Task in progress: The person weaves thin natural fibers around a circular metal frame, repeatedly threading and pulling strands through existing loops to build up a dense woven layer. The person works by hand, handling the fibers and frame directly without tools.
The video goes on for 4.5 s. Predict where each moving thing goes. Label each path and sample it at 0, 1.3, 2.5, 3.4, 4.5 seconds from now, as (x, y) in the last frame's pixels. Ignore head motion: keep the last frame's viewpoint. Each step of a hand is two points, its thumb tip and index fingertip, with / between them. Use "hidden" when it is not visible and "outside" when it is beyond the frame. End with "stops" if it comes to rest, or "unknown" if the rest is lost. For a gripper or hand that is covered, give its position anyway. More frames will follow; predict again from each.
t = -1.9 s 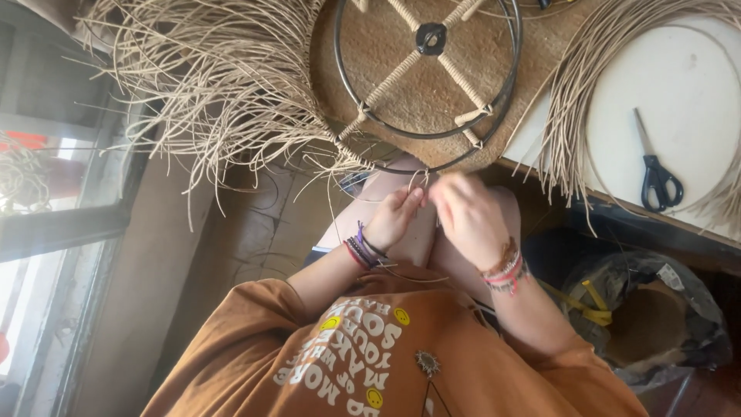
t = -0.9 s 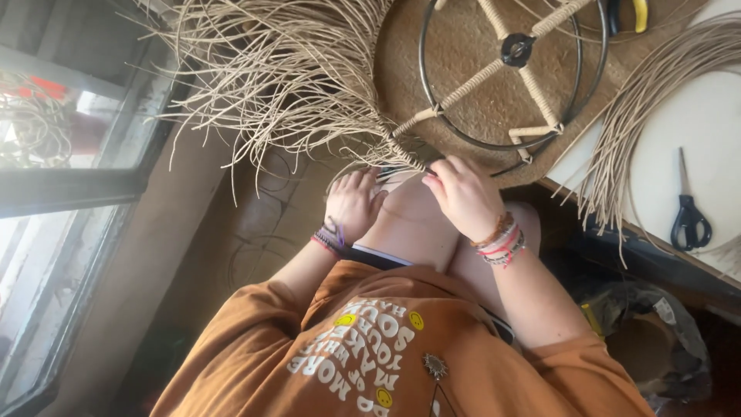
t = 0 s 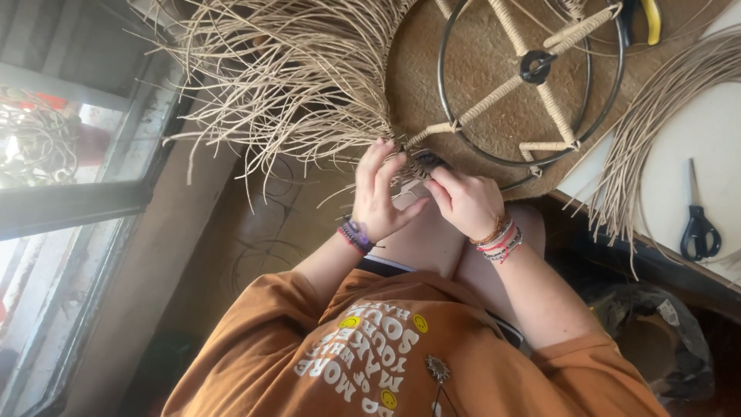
round metal frame with fiber fringe: (523, 70) (522, 65) (598, 50) stops
thin tan fiber strand: hidden hidden (589, 229) (524, 226) (537, 195)
left hand: (429, 193)/(404, 154) (420, 199)/(392, 159) (552, 187)/(570, 181) (528, 204)/(552, 196) (475, 84)/(502, 102)
right hand: (428, 183)/(431, 179) (441, 188)/(441, 175) (593, 214)/(580, 207) (519, 250)/(507, 263) (563, 239)/(541, 240)

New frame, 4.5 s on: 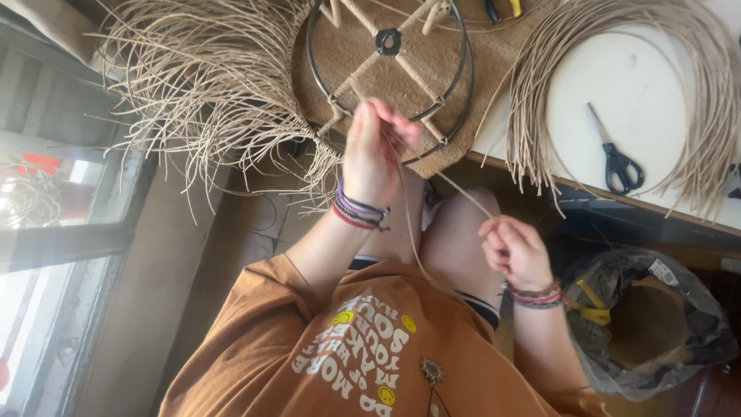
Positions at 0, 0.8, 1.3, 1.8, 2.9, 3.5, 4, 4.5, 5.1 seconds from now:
thin tan fiber strand: (454, 188) (425, 186) (413, 167) (416, 198) (417, 197) (401, 193) (392, 201) (396, 204) (391, 213)
left hand: (363, 106)/(389, 115) (320, 115)/(349, 115) (391, 203)/(380, 165) (415, 241)/(405, 252) (351, 227)/(381, 192) (391, 208)/(403, 219) (338, 153)/(347, 186) (328, 152)/(336, 182) (391, 246)/(379, 264)
right hand: (500, 224)/(481, 229) (483, 240)/(476, 242) (410, 159)/(407, 153) (424, 212)/(408, 211) (431, 199)/(420, 202) (411, 198)/(402, 197) (402, 206)/(414, 220) (403, 208)/(415, 224) (390, 221)/(384, 223)

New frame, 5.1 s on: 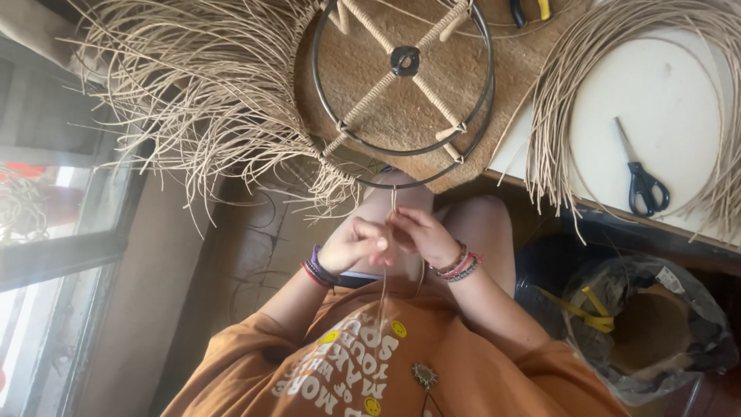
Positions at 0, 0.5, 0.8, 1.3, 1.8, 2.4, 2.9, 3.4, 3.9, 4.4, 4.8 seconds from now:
thin tan fiber strand: (393, 208) (394, 195) (389, 206) (384, 211) (397, 205) (369, 217) (330, 191) hidden hidden hidden hidden
thin tan fiber strand: hidden hidden hidden hidden hidden hidden hidden hidden (523, 126) (549, 122) (481, 167)
left hand: (392, 245)/(379, 263) (397, 192)/(394, 181) (389, 183)/(397, 189) (391, 177)/(394, 190) (392, 184)/(395, 190) (379, 190)/(373, 194) (327, 193)/(325, 196) (433, 239)/(436, 238) (453, 241)/(456, 249) (468, 220)/(474, 227) (474, 159)/(497, 158)
right hand: (391, 215)/(384, 218) (409, 194)/(406, 184) (401, 181)/(395, 172) (399, 183)/(397, 174) (401, 183)/(404, 169) (408, 185)/(407, 176) (414, 188)/(412, 180) (545, 115)/(538, 105) (527, 126)/(520, 127) (547, 123)/(542, 131) (503, 192)/(485, 191)

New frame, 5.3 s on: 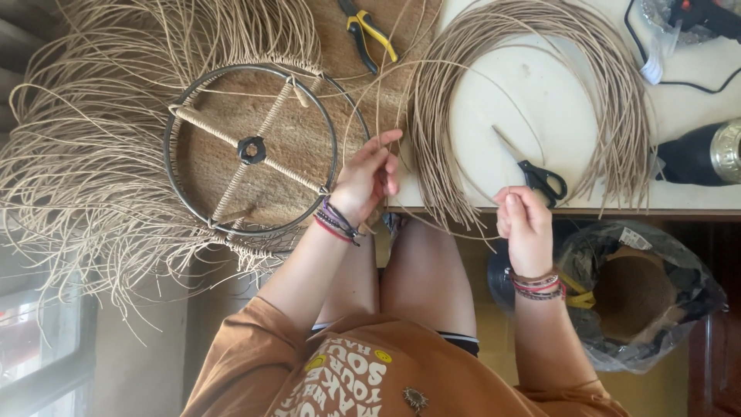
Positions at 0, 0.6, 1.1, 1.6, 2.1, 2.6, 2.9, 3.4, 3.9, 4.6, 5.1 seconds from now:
thin tan fiber strand: (463, 232) (446, 182) (467, 183) (477, 231) (415, 244) (406, 223) (398, 225) (367, 217) (370, 215) (360, 205) (368, 230)
thin tan fiber strand: (380, 122) (387, 148) (401, 102) (386, 114) (368, 129) stops
left hand: (381, 147)/(397, 133) (415, 203)/(431, 217) (401, 127)/(419, 110) (391, 113)/(400, 55) (367, 155)/(397, 150) (394, 187)/(416, 173) (351, 170)/(376, 175) (288, 150)/(302, 149) (277, 173)/(313, 174) (349, 250)/(336, 211) (384, 255)/(388, 264)
right hand: (511, 197)/(496, 199) (455, 170)/(438, 177) (476, 199)/(460, 209) (476, 244)/(463, 253) (428, 271)/(422, 273) (416, 238)/(403, 239) (425, 243)/(410, 247) (428, 276)/(423, 286) (439, 259)/(437, 266) (354, 197)/(348, 194) (372, 236)/(360, 236)

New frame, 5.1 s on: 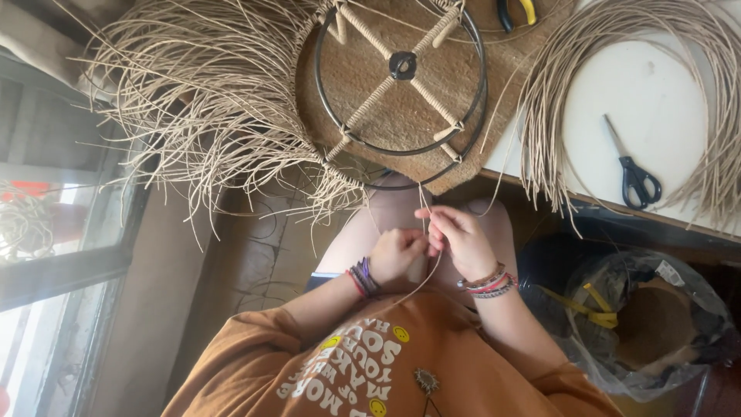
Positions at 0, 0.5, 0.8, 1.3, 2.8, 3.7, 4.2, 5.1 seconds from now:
thin tan fiber strand: (425, 208) (426, 195) (422, 207) (419, 205) (396, 207) (396, 213) (378, 229) hidden
thin tan fiber strand: (502, 93) (502, 93) (502, 93) (502, 93) (502, 93) (502, 93) (502, 93) (499, 116)
left hand: (431, 238)/(432, 248) (427, 182)/(428, 184) (365, 167)/(384, 157) (407, 235)/(412, 229) (323, 155)/(334, 185) (372, 228)/(371, 255) (379, 228)/(363, 249) (374, 227)/(377, 219)
right hand: (434, 215)/(420, 212) (436, 203)/(434, 194) (432, 210)/(427, 212) (430, 206)/(421, 208) (402, 213)/(417, 230) (392, 251)/(402, 245) (394, 196)/(397, 190) (452, 182)/(448, 174)

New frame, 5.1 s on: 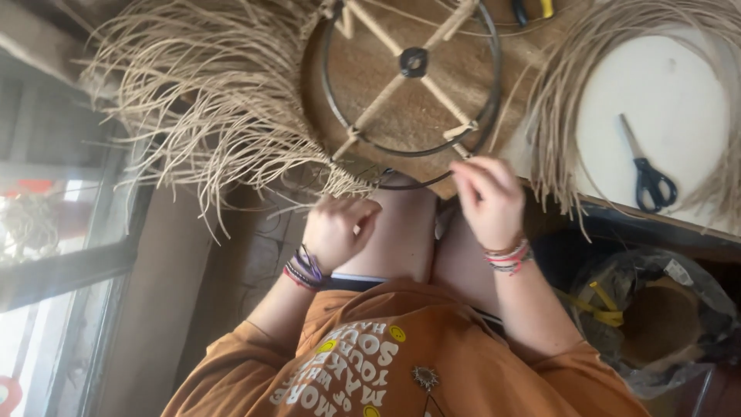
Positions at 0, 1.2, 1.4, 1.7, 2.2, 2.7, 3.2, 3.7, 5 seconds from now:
thin tan fiber strand: (507, 104) (457, 252) (441, 238) (449, 260) (447, 241) (403, 202) (413, 199) (456, 176) (428, 213)
left hand: (375, 218)/(379, 211) (367, 159)/(389, 173) (331, 162)/(339, 170) (397, 183)/(412, 183) (433, 191)/(453, 188) (343, 127)/(358, 123) (338, 126)/(353, 121) (395, 208)/(392, 168) (419, 165)/(418, 163)
right hand: (456, 173)/(452, 165) (520, 230)/(501, 238) (561, 214)/(542, 215) (492, 243)/(478, 242) (458, 252)/(443, 259) (453, 261)/(447, 265) (467, 244)/(465, 255) (476, 189)/(469, 172) (430, 214)/(430, 211)

